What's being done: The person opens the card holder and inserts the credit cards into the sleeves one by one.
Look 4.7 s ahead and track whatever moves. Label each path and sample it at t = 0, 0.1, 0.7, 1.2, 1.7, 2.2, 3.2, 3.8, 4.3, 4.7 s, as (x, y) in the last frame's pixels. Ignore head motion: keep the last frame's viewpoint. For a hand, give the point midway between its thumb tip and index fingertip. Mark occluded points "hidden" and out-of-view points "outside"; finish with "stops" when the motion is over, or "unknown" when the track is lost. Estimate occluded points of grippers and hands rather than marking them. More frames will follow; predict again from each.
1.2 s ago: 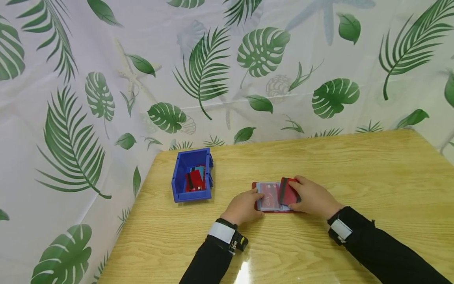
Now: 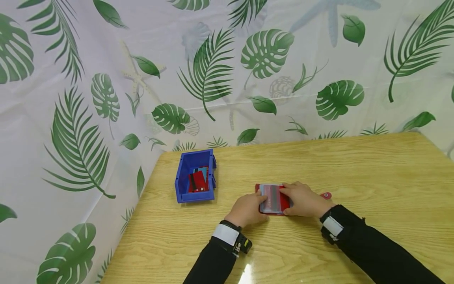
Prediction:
red card with black stripe: (281, 199) (280, 199) (280, 198) (273, 198) stops
left hand: (272, 201) (271, 200) (268, 200) (268, 201) (268, 202) (269, 201) (215, 167) (211, 172) (210, 173) (208, 174)
right hand: (283, 196) (283, 195) (288, 190) (282, 190) (279, 191) (279, 193) (295, 193) stops

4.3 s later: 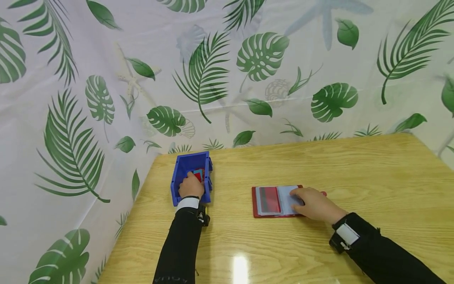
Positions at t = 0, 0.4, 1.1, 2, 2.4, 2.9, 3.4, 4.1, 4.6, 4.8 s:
red card with black stripe: (198, 177) (196, 177) (191, 172) (195, 165) (243, 181) (272, 191) (276, 196) (278, 200) (281, 201) (282, 200)
left hand: (207, 175) (204, 176) (199, 169) (204, 160) (246, 170) (270, 181) (272, 187) (271, 191) (274, 188) (274, 187)

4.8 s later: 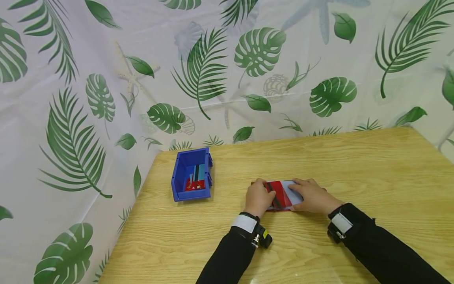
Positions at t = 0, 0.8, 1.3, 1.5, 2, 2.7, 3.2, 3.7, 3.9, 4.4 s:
red card with black stripe: (278, 194) (284, 193) (287, 190) (288, 189) (287, 188) (290, 193) (290, 193) (286, 191) (281, 188) (267, 194)
left hand: (273, 183) (283, 181) (292, 186) (295, 188) (294, 187) (267, 189) (267, 191) stops
right hand: (290, 193) (291, 192) (292, 190) (293, 190) (292, 191) (290, 190) (288, 189) (282, 185) (276, 184) (272, 191)

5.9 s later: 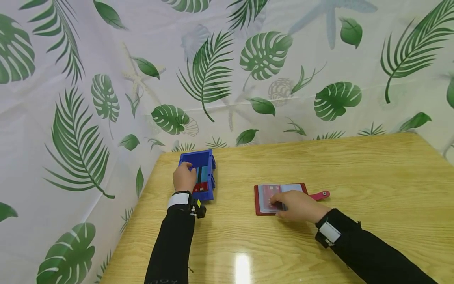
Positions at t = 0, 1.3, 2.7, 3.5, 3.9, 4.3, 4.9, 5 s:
light blue card with black stripe: (202, 174) (202, 172) (195, 155) (264, 189) (272, 196) (284, 190) (293, 193) (293, 192)
left hand: (204, 163) (210, 175) (202, 161) (260, 174) (268, 178) (270, 182) (275, 195) (275, 195)
right hand: (276, 204) (277, 206) (277, 205) (279, 186) (279, 187) (292, 184) (300, 182) (300, 182)

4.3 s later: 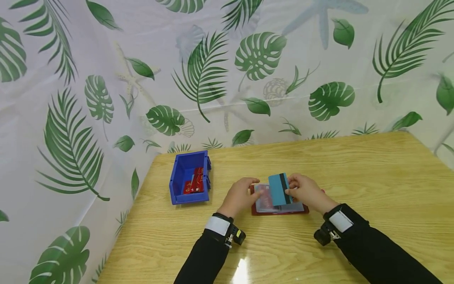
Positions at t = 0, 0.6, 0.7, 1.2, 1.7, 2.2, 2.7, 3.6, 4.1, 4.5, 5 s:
light blue card with black stripe: (279, 189) (289, 192) (289, 192) (287, 192) (282, 198) (277, 198) (275, 198) (270, 199) stops
left hand: (266, 182) (271, 194) (271, 195) (270, 195) (270, 195) (270, 194) (269, 195) (268, 195) (269, 196) (268, 195) (238, 173)
right hand: (288, 183) (295, 182) (295, 182) (295, 180) (288, 187) (283, 186) (286, 184) (279, 187) (274, 190) (284, 190) (293, 197)

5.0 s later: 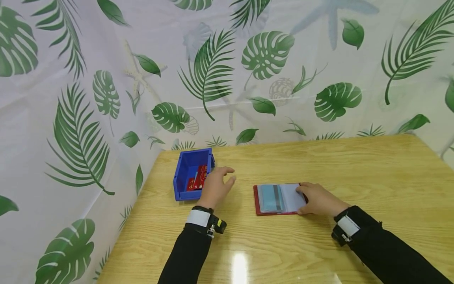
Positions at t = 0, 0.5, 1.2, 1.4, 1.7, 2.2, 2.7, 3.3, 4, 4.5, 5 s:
red VIP card: (201, 176) (201, 176) (202, 173) (201, 172) (201, 174) (196, 170) (212, 158) (269, 183) (277, 195) (282, 197) (284, 196)
left hand: (242, 172) (211, 171) (211, 175) (210, 173) (209, 172) (201, 165) (219, 152) (267, 174) (275, 185) (278, 187) (279, 185)

